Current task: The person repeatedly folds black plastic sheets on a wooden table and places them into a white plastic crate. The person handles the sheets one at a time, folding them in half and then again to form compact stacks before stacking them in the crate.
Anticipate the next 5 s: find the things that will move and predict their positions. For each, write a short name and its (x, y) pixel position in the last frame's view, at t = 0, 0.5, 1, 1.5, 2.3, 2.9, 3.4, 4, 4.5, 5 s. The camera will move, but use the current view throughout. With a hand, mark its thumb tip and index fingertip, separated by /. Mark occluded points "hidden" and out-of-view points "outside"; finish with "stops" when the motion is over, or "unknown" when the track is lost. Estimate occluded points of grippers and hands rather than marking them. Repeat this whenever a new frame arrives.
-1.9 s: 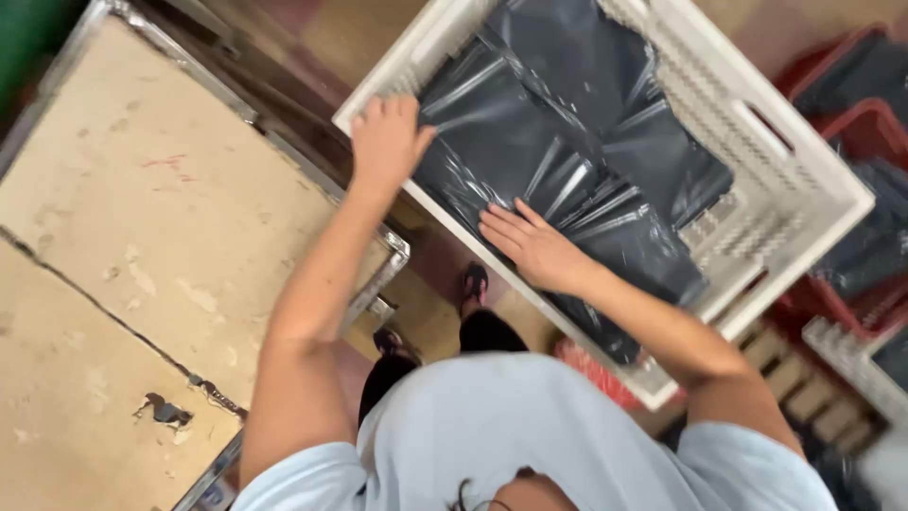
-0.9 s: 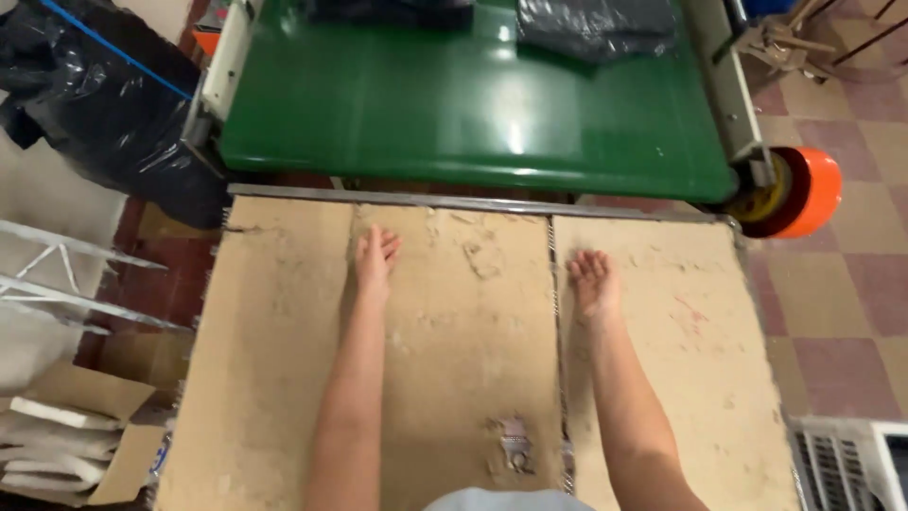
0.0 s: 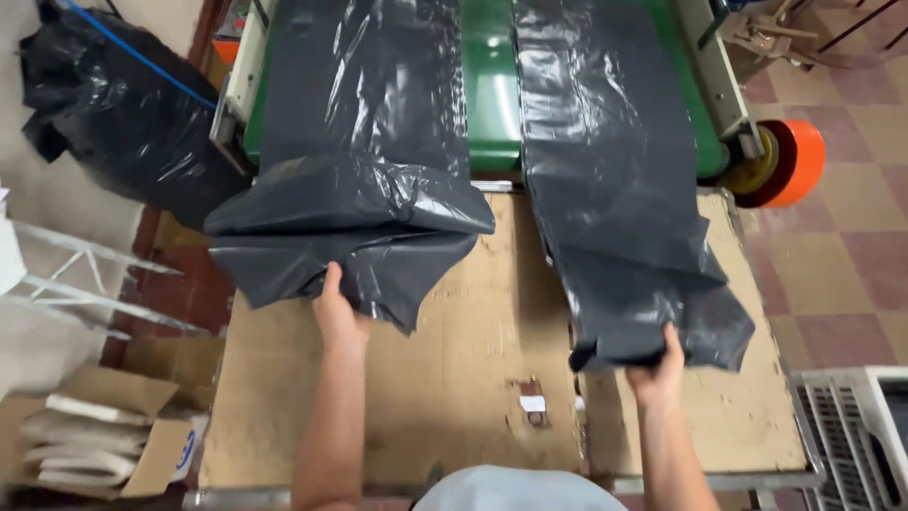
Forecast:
black plastic sheet: (362, 163) (359, 357) (348, 348) (344, 311) (349, 313) (348, 302) (325, 365) outside (369, 300) (375, 257)
black plastic sheet: (624, 185) (628, 311) stops
left hand: (336, 259)/(339, 261) outside outside/(343, 466) (298, 382)/(269, 353) (363, 366)/(340, 351) (400, 306)/(387, 267) (225, 474)/(223, 467) outside (213, 241)/(236, 229) (286, 355)/(257, 363)
right hand: (667, 319)/(654, 322) (502, 466)/(497, 457) (451, 365)/(475, 350) (446, 309)/(458, 305) (445, 346)/(469, 338) (436, 406)/(469, 379) (433, 454)/(436, 411) outside (481, 290)/(488, 277) (458, 333)/(471, 325)

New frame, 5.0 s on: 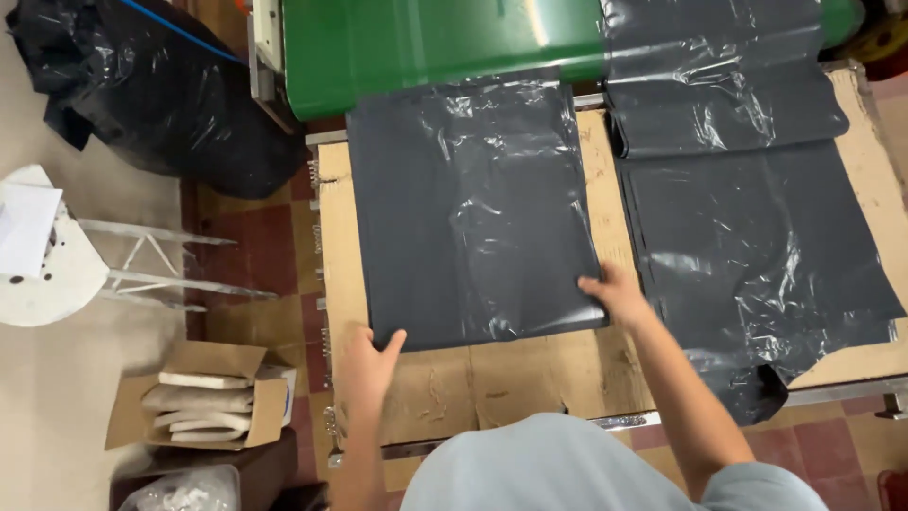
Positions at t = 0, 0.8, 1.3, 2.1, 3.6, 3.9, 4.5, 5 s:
black plastic sheet: (475, 216) (480, 234) (476, 282) (480, 313) (516, 339) (498, 333) (486, 331) (486, 331)
black plastic sheet: (745, 199) (745, 199) (745, 199) (745, 199) (745, 199) (745, 199) (672, 243) (676, 225)
left hand: (405, 332)/(374, 341) (494, 242)/(489, 216) (368, 233)/(423, 233) (511, 291)/(504, 256) (438, 305)/(470, 347) (429, 318)/(420, 315) (665, 337)/(670, 322) (640, 337)/(669, 316)
right hand: (566, 281)/(575, 270) (519, 153)/(526, 100) (558, 246)/(561, 237) (476, 283)/(469, 259) (533, 395)/(533, 411) (573, 378)/(563, 364) (843, 258)/(877, 259) (836, 258)/(847, 239)

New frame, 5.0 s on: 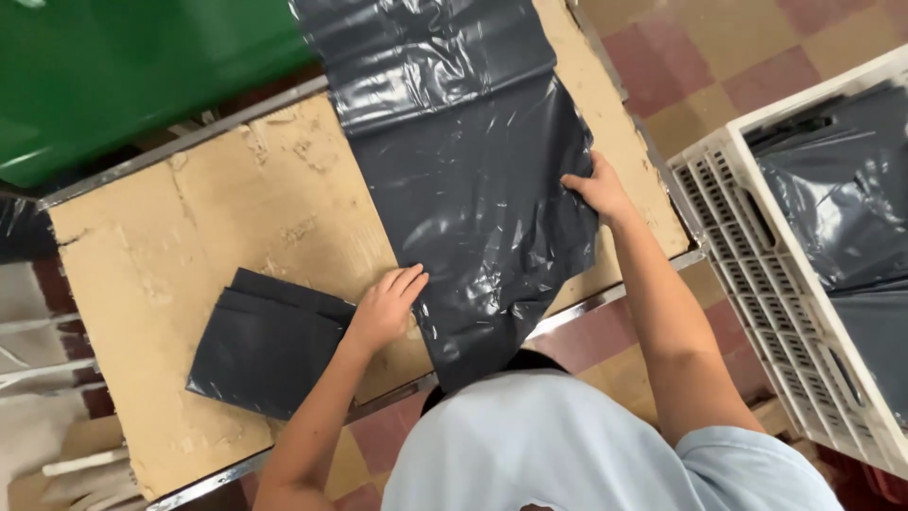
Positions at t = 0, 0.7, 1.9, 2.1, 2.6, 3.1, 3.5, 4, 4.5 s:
black plastic sheet: (468, 177) (439, 140) (475, 152) (472, 139) (450, 130) (455, 127) (477, 162) (481, 186) (490, 170)
left hand: (405, 303)/(425, 276) (426, 288)/(390, 240) (392, 137)/(378, 149) (372, 133)/(355, 141) (450, 130)/(423, 93) (470, 142)/(460, 124) (419, 158)/(422, 149) (407, 257)/(373, 220) (372, 207)/(380, 187)
right hand: (558, 177)/(571, 155) (542, 113)/(549, 109) (545, 68)/(557, 54) (536, 53)/(544, 35) (509, 72)/(537, 16) (489, 22)/(511, 2) (581, 136)/(576, 120) (593, 174)/(572, 149) (597, 115)/(595, 93)

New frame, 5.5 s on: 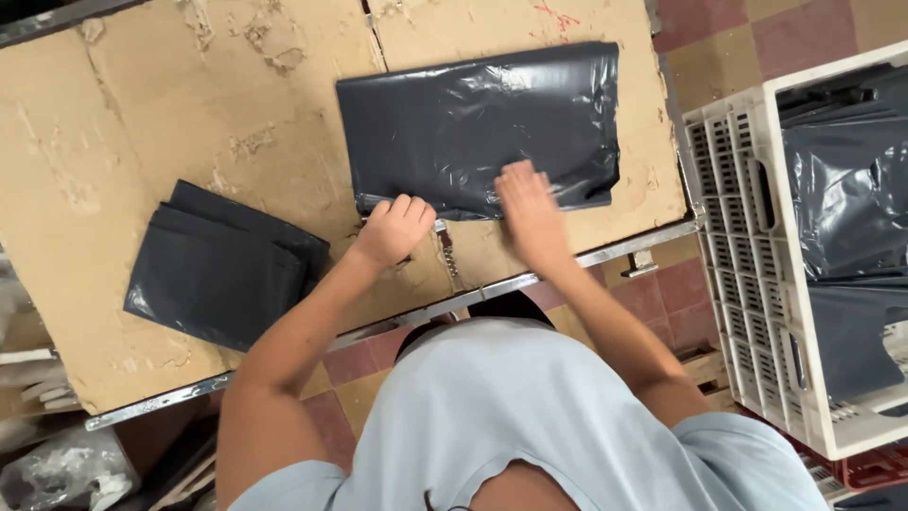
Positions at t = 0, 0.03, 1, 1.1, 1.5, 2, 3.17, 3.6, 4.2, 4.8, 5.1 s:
black plastic sheet: (220, 267) (220, 267) (220, 267) (220, 267) (237, 269) (258, 269) (617, 270) (853, 268) hidden hidden hidden
black plastic sheet: (480, 133) (481, 130) (565, 165) (577, 176) (425, 201) (239, 225) (654, 264) (897, 265) (794, 184) (778, 187) (778, 187)
left hand: (427, 215)/(423, 217) (430, 216)/(424, 221) (520, 145)/(511, 125) (500, 190)/(492, 164) (163, 273)/(133, 264) (132, 239)/(149, 228) (655, 248)/(680, 181) outside (780, 131)/(799, 100) (786, 177)/(800, 130) (779, 209)/(809, 164)
right hand: (514, 215)/(502, 177) (495, 228)/(483, 184) (569, 203)/(592, 208) (589, 196)/(602, 197) (462, 221)/(469, 207) (276, 252)/(287, 243) (705, 305)/(705, 294) outside (834, 226)/(859, 183) (762, 238)/(793, 192) (736, 239)/(762, 196)

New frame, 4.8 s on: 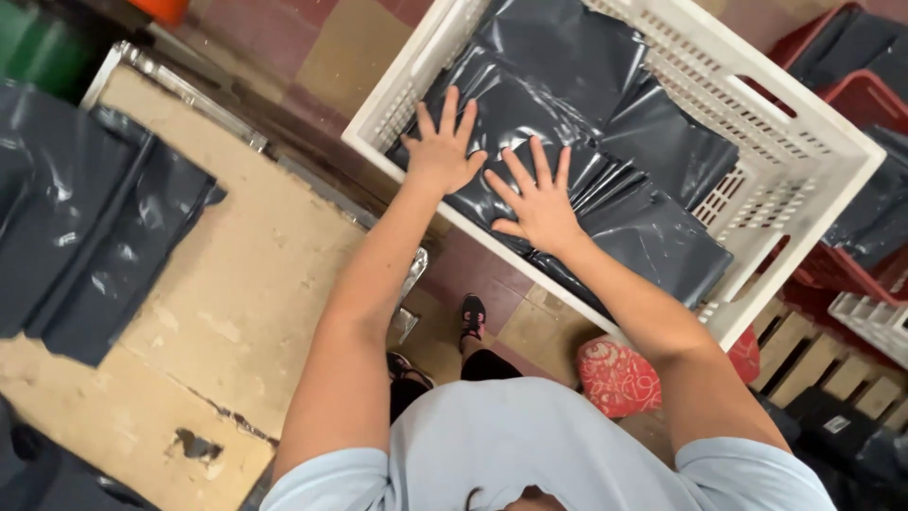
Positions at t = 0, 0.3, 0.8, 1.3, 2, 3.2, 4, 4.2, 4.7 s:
black plastic sheet: (92, 227) (92, 227) (92, 227) (50, 221) (90, 440) (140, 291) (159, 332) (182, 329) (188, 392)
left hand: (487, 152)/(470, 102) (489, 191)/(471, 143) (168, 434)/(151, 422) (83, 440)/(66, 426) outside (114, 419)/(116, 418) (193, 355)/(143, 333) (174, 348)/(147, 324) (63, 421)/(104, 383)
right hand: (490, 229)/(485, 172) (499, 226)/(488, 177) (200, 199)/(226, 159) (137, 207)/(146, 172) (212, 458)/(216, 402) (187, 269)/(196, 217) (116, 228)/(39, 177) (143, 216)/(82, 177) (184, 369)/(202, 355)

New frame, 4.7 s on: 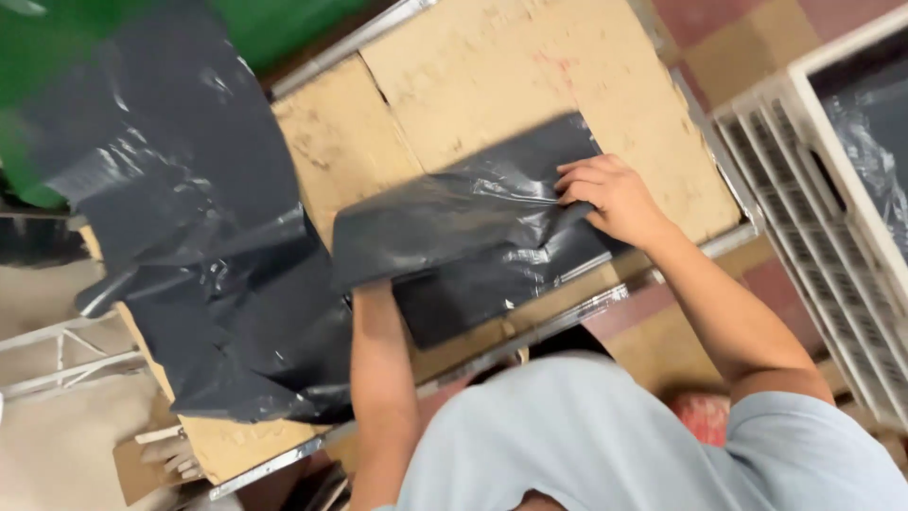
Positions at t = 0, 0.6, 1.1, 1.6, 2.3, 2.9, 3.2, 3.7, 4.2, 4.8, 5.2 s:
black plastic sheet: (475, 234) (509, 232) (500, 236) (542, 235) (540, 227) stops
black plastic sheet: (184, 227) (184, 227) (184, 227) (184, 227) (266, 322) (258, 318) (231, 335) (295, 355) (276, 487) (276, 249) (268, 261)
left hand: (338, 207)/(384, 192) (466, 239)/(451, 206) (463, 345)/(447, 329) (454, 212)/(468, 229) (324, 296)/(290, 289) (272, 462)/(267, 457) (337, 441)/(336, 418) (238, 473)/(211, 467) outside (133, 292)/(133, 298) (154, 359)/(149, 365)
right hand: (565, 202)/(567, 200) (467, 254)/(469, 203) (510, 301)/(495, 258) (581, 289)/(573, 280) (437, 293)/(437, 282) (295, 311)/(304, 298) (202, 368)/(196, 358) (383, 402)/(410, 357) outside/(420, 506) (293, 181)/(303, 176) (318, 187)/(323, 183)

